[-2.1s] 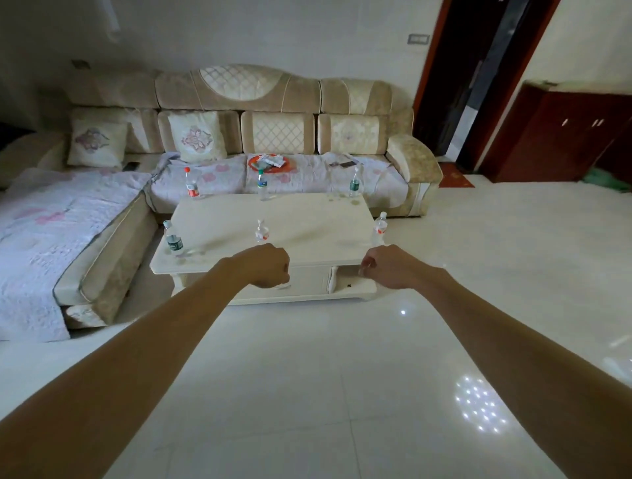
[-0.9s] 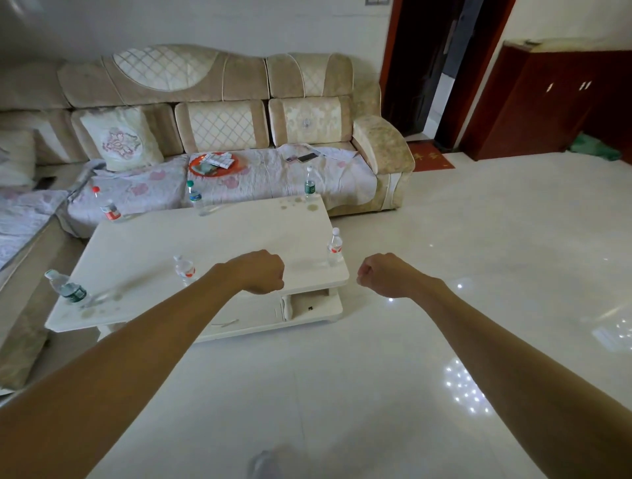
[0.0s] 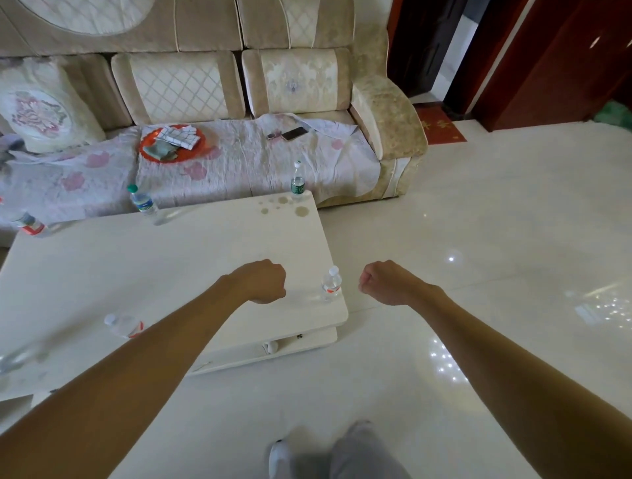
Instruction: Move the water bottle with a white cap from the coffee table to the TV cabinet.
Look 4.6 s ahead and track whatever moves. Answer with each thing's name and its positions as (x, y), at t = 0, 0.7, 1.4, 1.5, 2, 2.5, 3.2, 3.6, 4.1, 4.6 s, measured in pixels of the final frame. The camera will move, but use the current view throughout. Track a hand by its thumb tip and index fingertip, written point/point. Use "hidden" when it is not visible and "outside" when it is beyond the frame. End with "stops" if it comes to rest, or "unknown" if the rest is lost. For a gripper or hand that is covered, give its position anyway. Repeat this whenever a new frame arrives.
clear water bottle with white cap and red label: (332, 282) (332, 282) (332, 282) (331, 281) (335, 272) (319, 203) (286, 207) (299, 267) (346, 399) outside
left hand: (280, 286)/(271, 291) (322, 264)/(318, 269) (314, 279)/(317, 282) (313, 280)/(315, 282) (299, 279)/(302, 280) (300, 240)/(306, 237) (281, 259)/(287, 251) (306, 317)/(306, 303) (363, 439)/(345, 436) outside
right hand: (365, 283)/(366, 289) (373, 253)/(370, 255) (341, 288)/(332, 267) (339, 288)/(329, 268) (334, 279)/(331, 260) (318, 206)/(319, 183) (288, 205)/(278, 185) (314, 268)/(275, 244) (395, 412)/(302, 393) outside

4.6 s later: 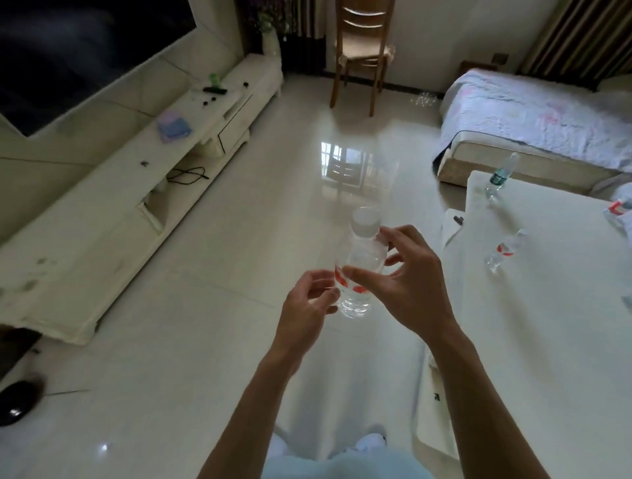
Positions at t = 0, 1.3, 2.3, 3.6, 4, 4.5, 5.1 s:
clear water bottle with white cap and red label: (359, 265) (154, 160) (28, 113) outside outside (1, 218) (7, 218)
left hand: (334, 287)/(336, 276) (154, 198)/(152, 188) (36, 140)/(33, 135) outside outside (3, 228)/(2, 229) outside
right hand: (345, 267)/(372, 226) (141, 159)/(143, 137) (18, 115)/(11, 93) outside outside outside outside

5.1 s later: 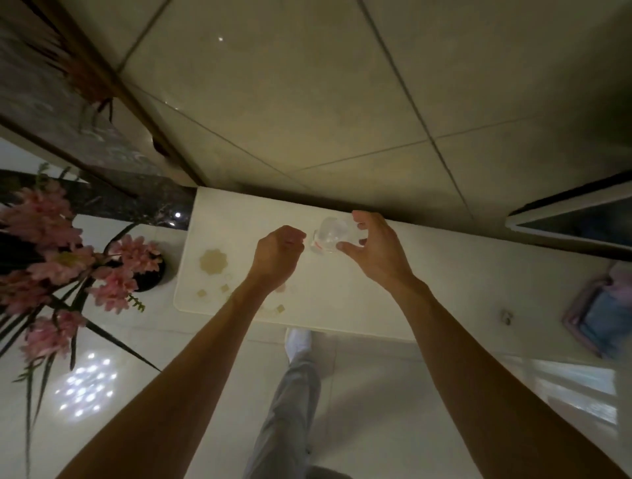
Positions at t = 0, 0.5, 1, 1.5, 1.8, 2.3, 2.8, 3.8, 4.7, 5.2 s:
left hand: (295, 239)/(301, 234) (361, 463)/(365, 455) outside outside unknown
right hand: (337, 243)/(352, 216) outside/(488, 475) outside outside unknown

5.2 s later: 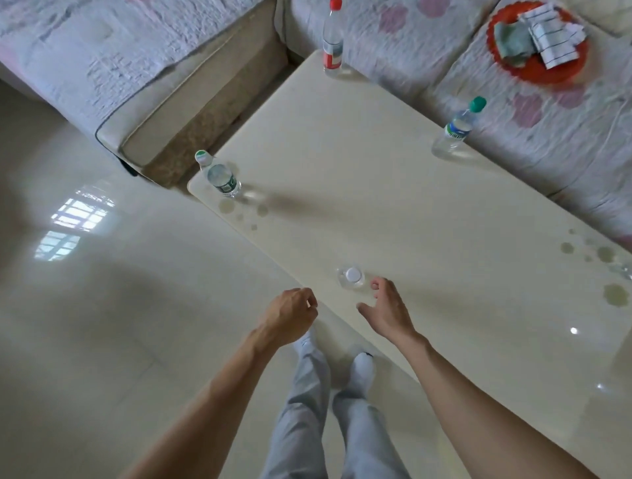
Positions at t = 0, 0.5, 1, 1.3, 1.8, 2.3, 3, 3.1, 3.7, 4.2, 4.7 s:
clear water bottle with white cap and red label: (352, 277) (351, 274) (337, 246) (327, 259) (256, 367) outside hidden hidden hidden hidden hidden
left hand: (309, 304)/(314, 304) (296, 286)/(301, 289) (279, 260)/(284, 256) (288, 270)/(296, 268) (245, 402)/(252, 380) outside outside outside unknown
right hand: (359, 304)/(371, 283) (335, 279)/(357, 265) (314, 256)/(346, 228) (302, 287)/(336, 235) (240, 452)/(262, 326) outside unknown

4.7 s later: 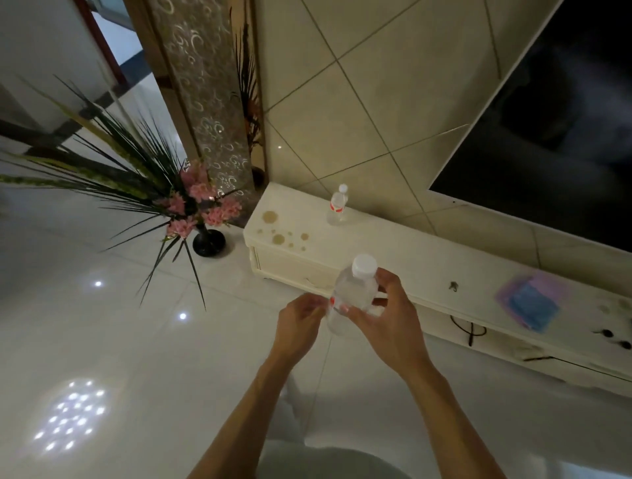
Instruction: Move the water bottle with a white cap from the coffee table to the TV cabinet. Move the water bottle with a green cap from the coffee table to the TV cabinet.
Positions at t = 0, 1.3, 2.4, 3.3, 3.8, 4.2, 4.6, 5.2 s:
clear water bottle with white cap and red label: (353, 293) (364, 163) (333, 209) stops
left hand: (322, 302)/(329, 304) (343, 181)/(344, 185) (322, 216)/(323, 219) (321, 216)/(323, 218) (324, 175)/(321, 180) (374, 148)/(370, 152) (387, 165)/(382, 168) (444, 247)/(440, 248)
right hand: (339, 304)/(368, 268) (359, 164)/(373, 153) (328, 211)/(341, 205) (329, 214)/(342, 207) (368, 181)/(369, 177) (403, 166)/(404, 166) (419, 206)/(421, 208) (463, 330)/(469, 335)

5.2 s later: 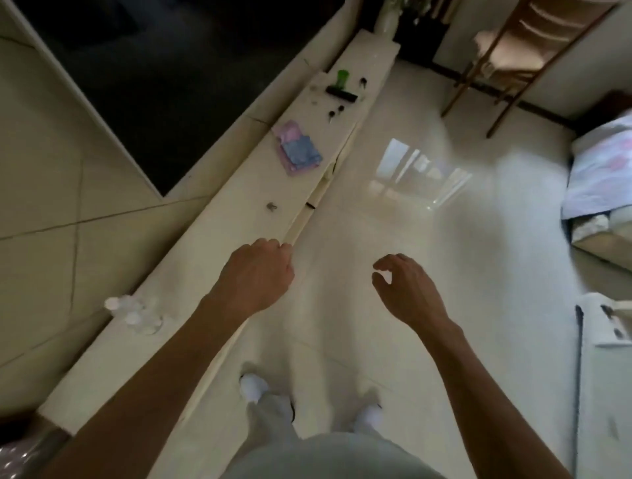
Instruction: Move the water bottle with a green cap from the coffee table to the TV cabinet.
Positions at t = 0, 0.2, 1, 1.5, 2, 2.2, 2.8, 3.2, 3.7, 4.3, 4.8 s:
left hand: (291, 254)/(286, 254) (393, 274)/(383, 272) outside outside outside outside outside outside outside outside outside
right hand: (376, 270)/(375, 262) (469, 301)/(466, 292) outside outside outside outside outside outside outside outside outside

